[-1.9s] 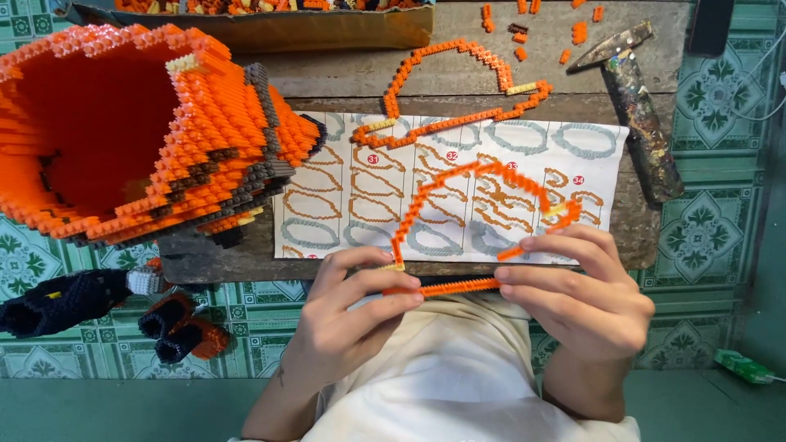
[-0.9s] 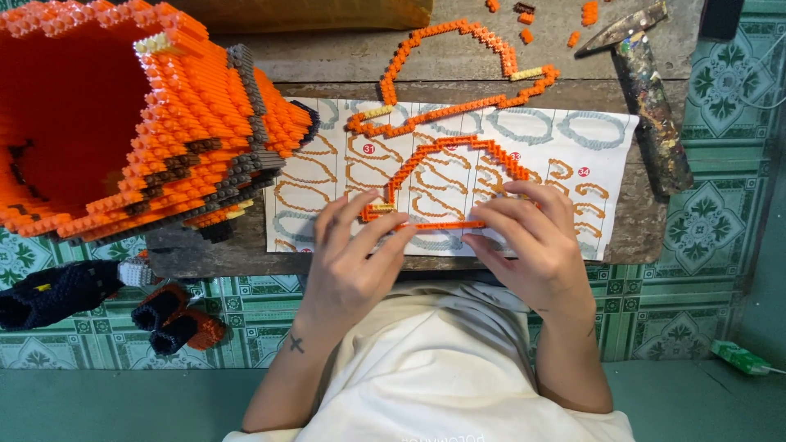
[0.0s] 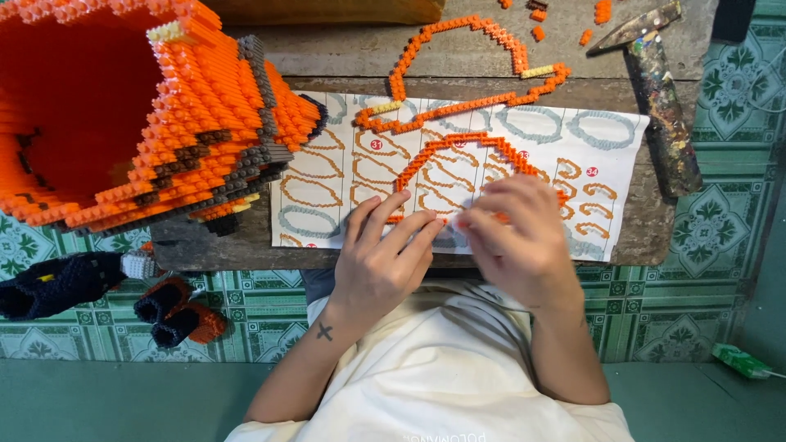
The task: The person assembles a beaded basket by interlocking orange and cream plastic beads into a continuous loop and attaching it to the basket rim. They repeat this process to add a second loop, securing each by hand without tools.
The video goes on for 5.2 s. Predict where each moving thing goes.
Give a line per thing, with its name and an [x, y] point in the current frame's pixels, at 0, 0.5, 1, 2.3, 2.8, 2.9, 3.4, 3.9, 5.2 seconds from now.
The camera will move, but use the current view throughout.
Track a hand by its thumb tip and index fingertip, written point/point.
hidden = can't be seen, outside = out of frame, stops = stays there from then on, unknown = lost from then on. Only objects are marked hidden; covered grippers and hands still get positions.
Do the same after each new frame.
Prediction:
orange and cream bead loop: [464, 182] [468, 183] [469, 184] [457, 210] [456, 210] [457, 213] [456, 218] [457, 227] [450, 227]
short orange bead strip: [457, 221] [582, 153] [589, 156] [585, 151] [576, 149] [571, 149] [552, 145] [477, 177] [447, 190]
left hand: [429, 230]/[443, 221] [400, 232]/[410, 209] [393, 226]/[398, 208] [400, 233]/[404, 208] [397, 234]/[404, 210] [401, 231]/[404, 209] [398, 225]/[405, 201] [400, 222]/[418, 204] [415, 229]/[426, 197]
right hand: [463, 216]/[457, 212] [595, 173]/[587, 138] [554, 227]/[529, 199] [567, 187]/[563, 154] [588, 159]/[589, 140] [585, 161]/[584, 140] [562, 160]/[566, 148] [498, 181]/[485, 179] [460, 197]/[451, 187]

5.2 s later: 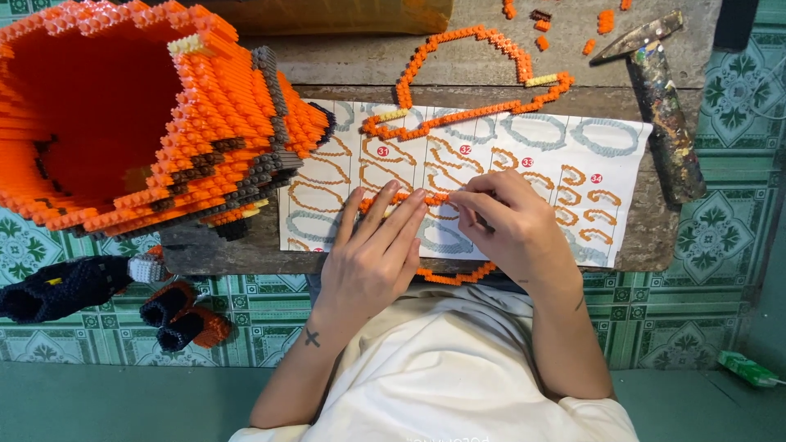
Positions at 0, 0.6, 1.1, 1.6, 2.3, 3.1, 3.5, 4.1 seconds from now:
short orange bead strip: [450, 196] [447, 197] [444, 196] [444, 196] [438, 196] [453, 193] [473, 189] [460, 196]
left hand: [418, 235]/[429, 203] [420, 231]/[440, 197] [421, 229]/[440, 193] [421, 228]/[442, 194] [422, 211]/[435, 189] [451, 201]/[459, 184] [438, 212]/[434, 167] [443, 207]/[450, 190]
right hand: [462, 203]/[453, 193] [461, 204]/[453, 196] [455, 200]/[449, 192] [454, 199]/[446, 189] [451, 200]/[439, 188] [467, 197]/[459, 198] [474, 185]/[465, 180] [481, 193]/[470, 187]

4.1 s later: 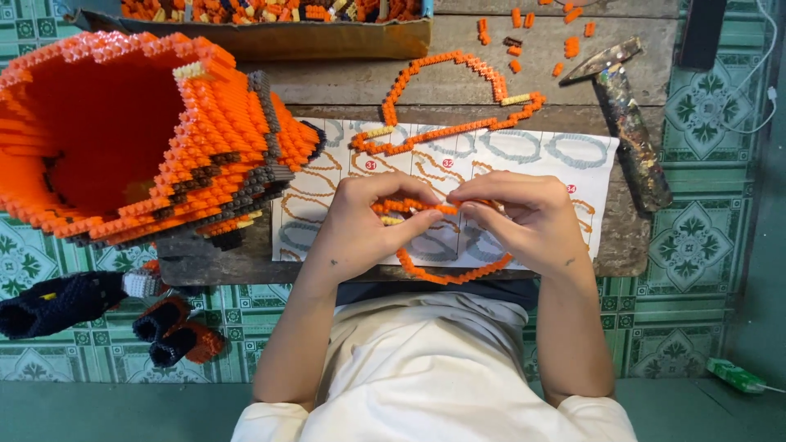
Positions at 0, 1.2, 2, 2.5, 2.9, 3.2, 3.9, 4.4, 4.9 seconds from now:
left hand: [433, 219]/[438, 203] [435, 219]/[437, 205] [404, 204]/[402, 194] [428, 205]/[441, 202] [436, 206]/[453, 201] [433, 203]/[451, 199] [431, 207]/[451, 202] [432, 209]/[450, 203] [424, 201]/[447, 194]
right hand: [468, 206]/[457, 201] [464, 207]/[454, 204] [480, 210]/[479, 195] [467, 211]/[464, 207] [468, 211]/[461, 208] stops

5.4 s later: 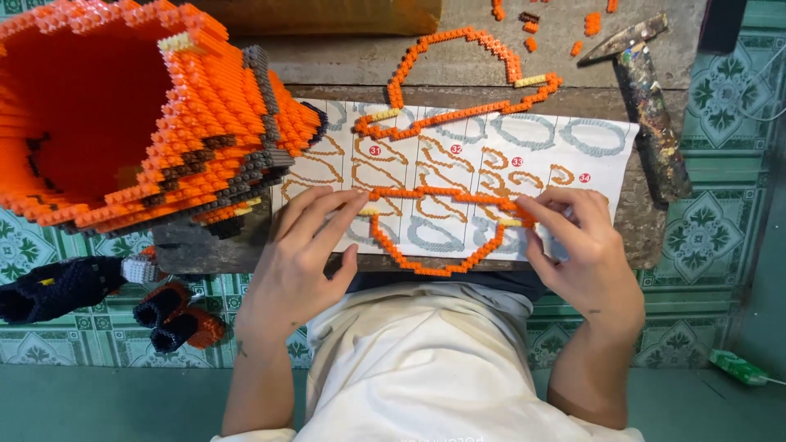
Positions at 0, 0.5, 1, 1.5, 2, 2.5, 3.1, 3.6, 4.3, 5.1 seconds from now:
orange and cream bead loop: [445, 226] [453, 217] [457, 213] [455, 211] [453, 211] [453, 213] [448, 208] [442, 215] [453, 216] [449, 218]
orange and cream bead loop: [456, 83] [456, 83] [456, 83] [456, 83] [456, 83] [456, 83] [456, 83] [456, 83] [486, 73] [474, 96]
left hand: [356, 242]/[370, 195] [358, 208]/[367, 192] [360, 211]/[351, 191] [359, 207]/[349, 183] [358, 207]/[351, 183] [358, 208]/[357, 191] [318, 217]/[343, 218] [135, 275]/[3, 231] [432, 122]/[448, 103] [429, 143]/[457, 87]
right hand: [531, 225]/[519, 199] [542, 220]/[550, 205] [560, 221]/[578, 202] [551, 221]/[573, 203] [550, 221]/[567, 202] [548, 220]/[564, 203] [448, 255]/[445, 257] [578, 235]/[579, 206] [539, 214]/[537, 205] [534, 218]/[535, 202]

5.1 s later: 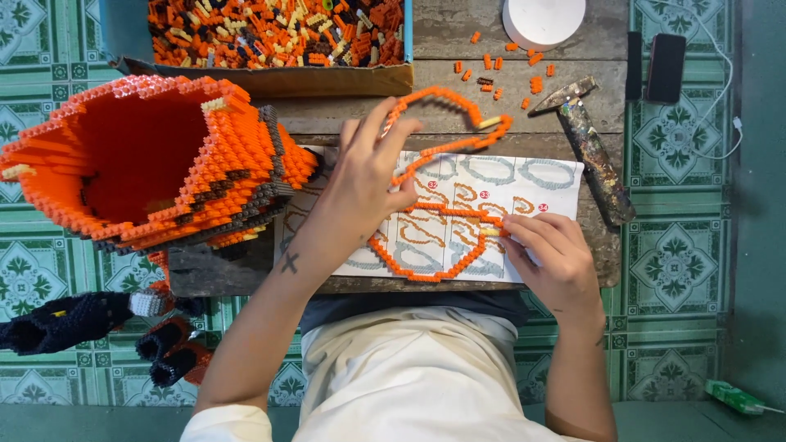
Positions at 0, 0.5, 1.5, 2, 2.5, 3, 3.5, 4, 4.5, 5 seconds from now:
orange and cream bead loop: [430, 239] [432, 242] [457, 238] [501, 234] [508, 242] [522, 238] [613, 229] [624, 205] [518, 211] [507, 210]
orange and cream bead loop: [436, 133] [447, 118] [456, 83] stops
large orange beaded basket: [155, 163] [155, 163] [155, 163] [153, 165] [152, 159] [215, 186] [217, 186] [213, 196] stops
left hand: [405, 173]/[422, 126] [433, 176]/[452, 134] [274, 241]/[198, 170] [216, 240]/[179, 133] [175, 241]/[159, 171] [211, 270]/[238, 216] [218, 257]/[238, 209] [232, 267]/[245, 213] [234, 290]/[247, 213] [240, 271]/[254, 212]
right hand: [504, 235]/[501, 219] [503, 243]/[501, 228] [538, 262]/[536, 234] [591, 249]/[600, 226] [601, 264]/[607, 238] [622, 259]/[622, 242] [673, 261]/[682, 244] [668, 261]/[680, 241] [608, 254]/[608, 232] [595, 243]/[596, 236]

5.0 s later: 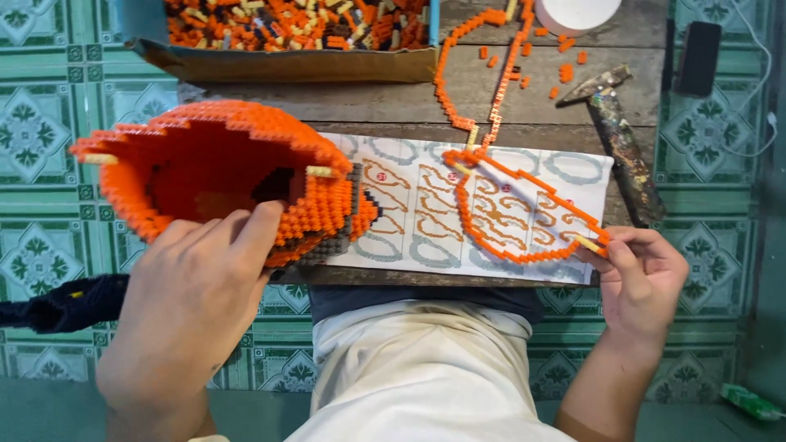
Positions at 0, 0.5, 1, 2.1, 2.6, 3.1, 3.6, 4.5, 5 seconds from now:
orange and cream bead loop: [526, 206] [551, 194] [562, 184] [579, 197] [576, 195] [570, 201] [566, 199] [558, 200] [558, 200]
large orange beaded basket: [227, 187] [224, 186] [224, 184] [177, 177] [158, 182] [161, 191] [163, 203] [170, 205] [170, 207]
left hand: [250, 264]/[265, 205] [246, 266]/[265, 202] [247, 267]/[265, 203] [185, 287]/[180, 210] [165, 293]/[156, 209] [171, 296]/[162, 208] [179, 302]/[164, 216] [191, 302]/[178, 223] [193, 302]/[184, 228]
right hand: [617, 245]/[619, 238] [630, 252]/[635, 229] [633, 255]/[643, 229] [649, 261]/[657, 239] [651, 258]/[659, 237] [650, 257]/[657, 237] [649, 257]/[656, 240] [654, 255]/[655, 241] [656, 253]/[655, 241]

